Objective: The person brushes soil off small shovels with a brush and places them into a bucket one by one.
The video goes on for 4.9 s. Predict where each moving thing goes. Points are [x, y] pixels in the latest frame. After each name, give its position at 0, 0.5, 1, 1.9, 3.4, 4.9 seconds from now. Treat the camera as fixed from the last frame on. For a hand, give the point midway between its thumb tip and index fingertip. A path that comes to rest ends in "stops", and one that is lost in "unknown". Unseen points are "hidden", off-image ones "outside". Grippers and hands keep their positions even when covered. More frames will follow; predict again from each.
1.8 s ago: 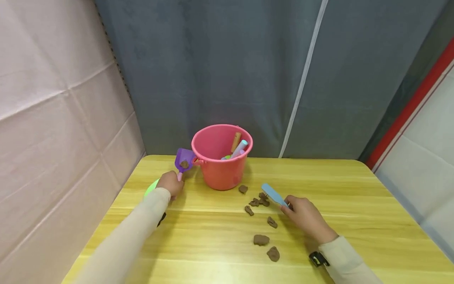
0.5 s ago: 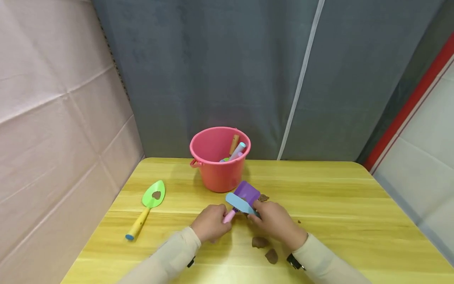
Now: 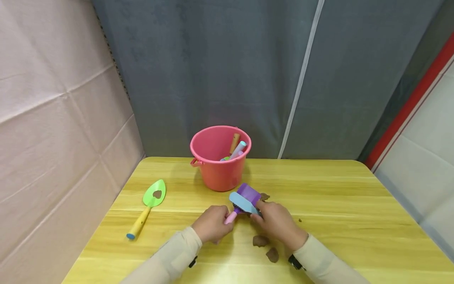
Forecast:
light blue brush: [245, 204] [256, 196] [240, 209] [260, 196] [242, 210] [266, 186]
left hand: [229, 228] [227, 233] [227, 230] [221, 234] [226, 231] [224, 228]
right hand: [254, 216] [265, 208] [252, 219] [268, 208] [256, 221] [274, 201]

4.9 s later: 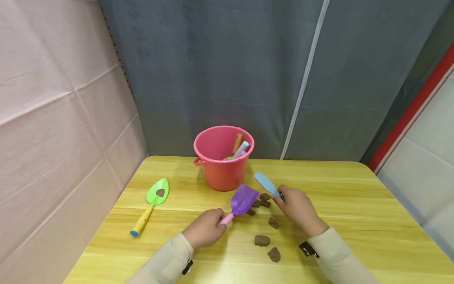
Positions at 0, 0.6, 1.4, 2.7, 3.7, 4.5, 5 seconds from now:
purple square shovel with pink handle: [235, 212] [229, 205] [234, 211] [233, 214] stops
light blue brush: [268, 185] [270, 187] [247, 202] [251, 203] [245, 207] [246, 202] [256, 196]
right hand: [276, 200] [277, 202] [258, 216] [261, 217] [256, 219] [256, 216] [263, 208]

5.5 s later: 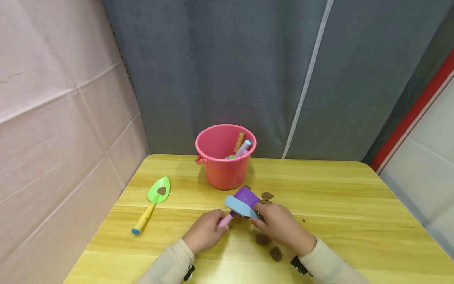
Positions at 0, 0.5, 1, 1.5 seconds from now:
light blue brush: [242, 207] [264, 193] [242, 207] hidden
right hand: [256, 220] [271, 208] [255, 221] unknown

